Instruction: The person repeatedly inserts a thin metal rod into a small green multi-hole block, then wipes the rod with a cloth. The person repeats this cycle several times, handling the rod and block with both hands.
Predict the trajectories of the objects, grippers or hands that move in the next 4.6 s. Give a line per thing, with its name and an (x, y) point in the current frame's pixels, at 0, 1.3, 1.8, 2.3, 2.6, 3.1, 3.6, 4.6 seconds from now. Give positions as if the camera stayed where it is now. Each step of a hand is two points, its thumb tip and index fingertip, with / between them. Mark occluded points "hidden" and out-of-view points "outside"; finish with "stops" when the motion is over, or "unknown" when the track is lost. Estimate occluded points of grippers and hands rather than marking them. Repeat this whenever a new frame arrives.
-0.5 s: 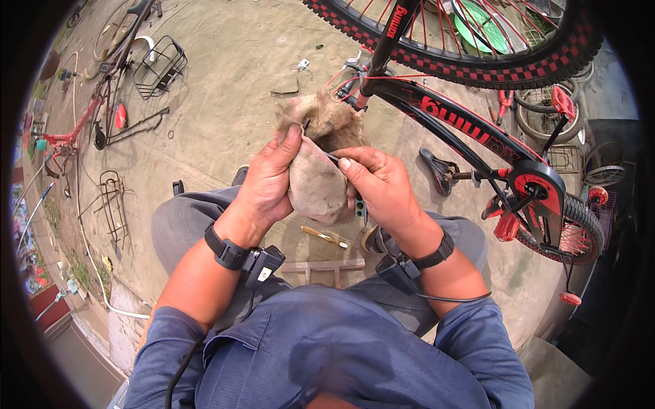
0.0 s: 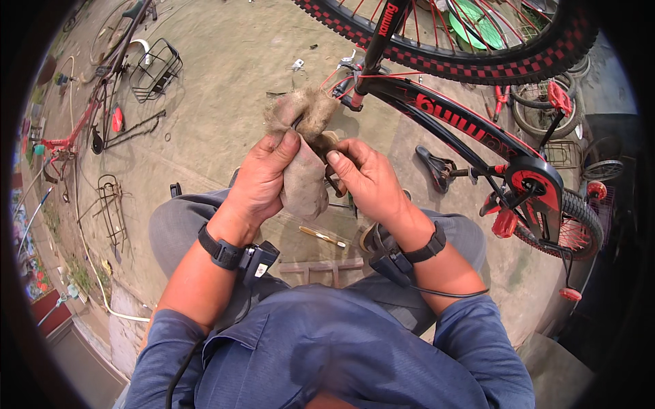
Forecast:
dirty beige cloth: (304, 153) (314, 199) (303, 187) (277, 143) (294, 147) (303, 184) (284, 160) (223, 130)
black L-shaped metal rod (hex key): (323, 153) (340, 171) (382, 109) (365, 107) (340, 127) (339, 163) (350, 146) (357, 127)
small green multi-hole block: (351, 201) hidden (430, 156) (416, 164) (392, 176) (380, 195) (389, 187) (391, 181)
left hand: (287, 131)/(312, 135) (334, 180)/(341, 179) (302, 174)/(310, 171) (241, 110)/(272, 101) (263, 114)/(297, 103) (294, 141)/(323, 137) (263, 122)/(292, 121) (159, 98)/(175, 84)
right hand: (332, 154)/(329, 154) (353, 168)/(350, 157) (422, 107)/(416, 103) (408, 115)/(395, 111) (376, 129)/(367, 132) (357, 151)/(349, 158) (375, 137)/(359, 149) (383, 128)/(366, 139)

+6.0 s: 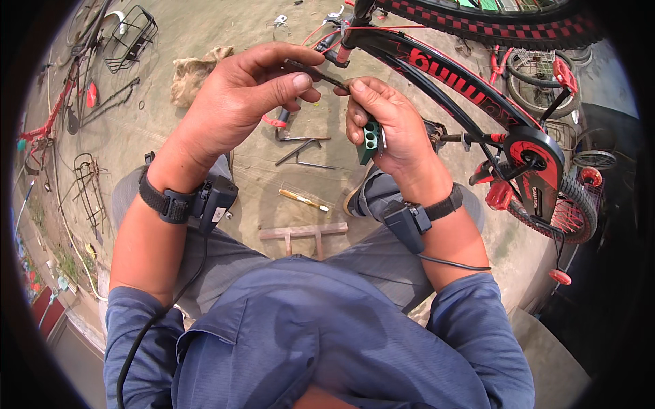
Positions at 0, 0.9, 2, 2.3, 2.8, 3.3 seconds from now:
black L-shaped metal rod (hex key): (322, 76) (266, 106) (328, 125) (233, 89) (155, 77) (161, 72)
small green multi-hole block: (369, 141) (367, 137) (328, 165) (328, 165) (338, 167) (339, 169)
left hand: (307, 77)/(319, 60) (272, 46)/(287, 67) (340, 130)/(335, 129) (257, 47)/(267, 54) (162, 22)/(185, 18) (170, 24)/(191, 22)
right hand: (355, 80)/(336, 90) (385, 63)/(332, 89) (367, 72)/(326, 90) (358, 84)/(356, 87) (344, 170)/(338, 164) (337, 184)/(335, 180)

